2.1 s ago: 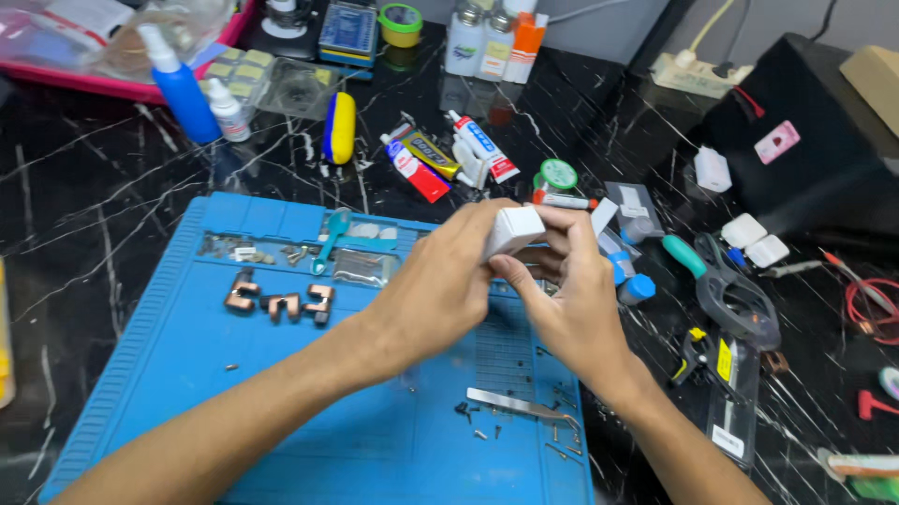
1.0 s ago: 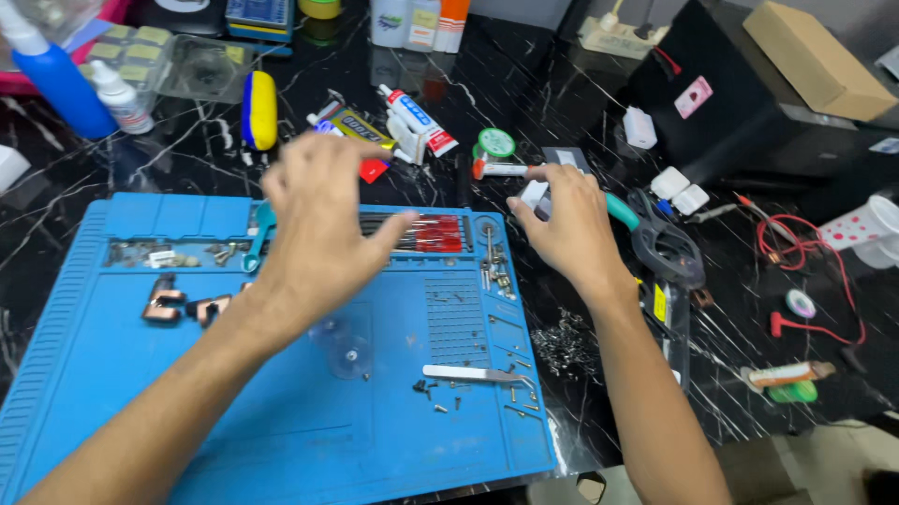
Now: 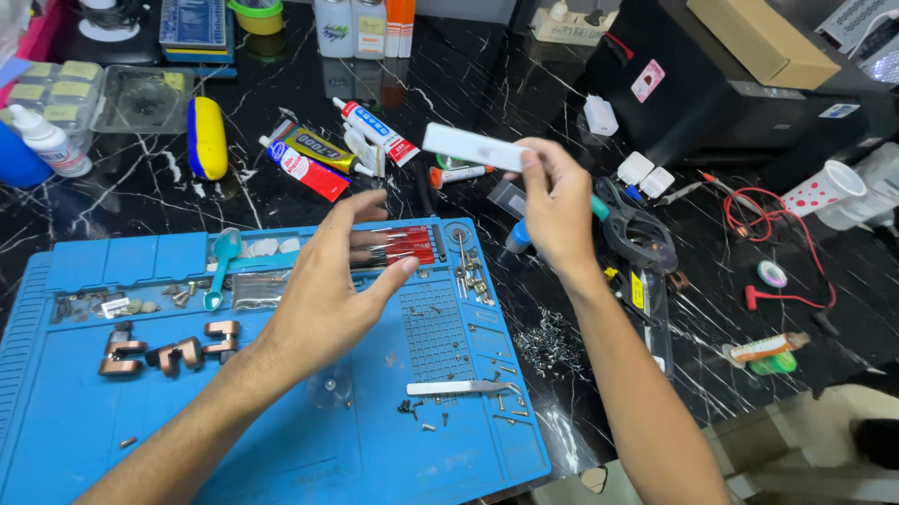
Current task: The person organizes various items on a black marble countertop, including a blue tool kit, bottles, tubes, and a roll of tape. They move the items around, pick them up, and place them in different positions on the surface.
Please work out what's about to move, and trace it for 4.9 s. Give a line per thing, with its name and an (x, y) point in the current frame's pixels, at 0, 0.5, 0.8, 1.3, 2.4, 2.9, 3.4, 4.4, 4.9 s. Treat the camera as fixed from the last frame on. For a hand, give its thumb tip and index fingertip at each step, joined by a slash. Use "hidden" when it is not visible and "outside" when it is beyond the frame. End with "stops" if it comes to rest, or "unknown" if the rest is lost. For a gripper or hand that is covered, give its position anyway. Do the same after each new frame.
long slim white box: (475, 147) (394, 208) (390, 203) (381, 202) outside hidden hidden hidden hidden
left hand: (411, 260)/(386, 199) (358, 208)/(371, 191) (349, 214)/(366, 197) (335, 221)/(344, 166) outside unknown
right hand: (528, 153)/(511, 148) (452, 195)/(436, 192) (448, 205)/(433, 186) (436, 214)/(441, 181) outside unknown

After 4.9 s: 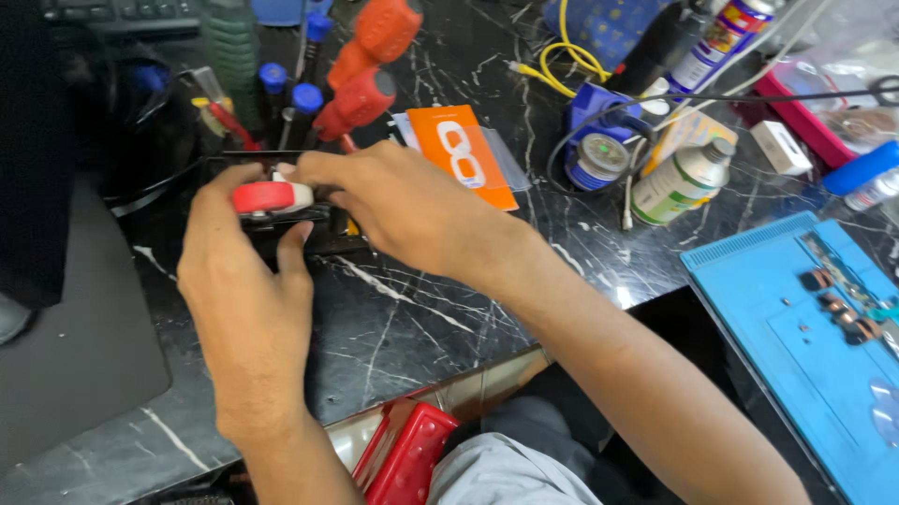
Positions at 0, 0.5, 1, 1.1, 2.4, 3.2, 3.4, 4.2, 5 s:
left hand: (300, 224)/(256, 170) (573, 247)/(545, 195) outside outside outside outside outside outside outside
right hand: (338, 194)/(308, 204) (577, 254)/(562, 202) outside outside outside outside outside outside outside

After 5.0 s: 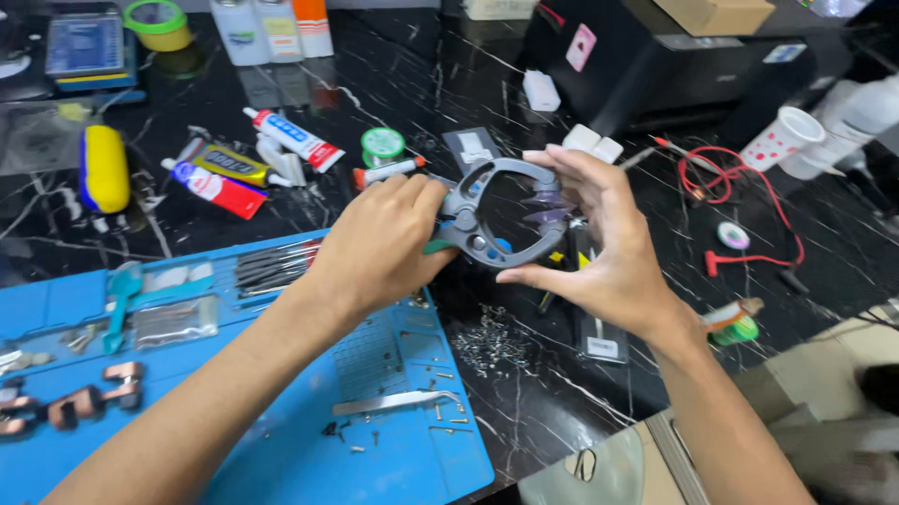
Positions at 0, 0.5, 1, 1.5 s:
grey suction pliers with teal handles: (494, 213) (428, 166) (287, 95) (249, 68)
left hand: (447, 249)/(432, 210) (414, 228)/(417, 230) (206, 108)/(226, 94) (162, 43)/outside
right hand: (500, 283)/(554, 149) (369, 212)/(381, 163) (286, 160)/(302, 81) (276, 105)/(269, 42)

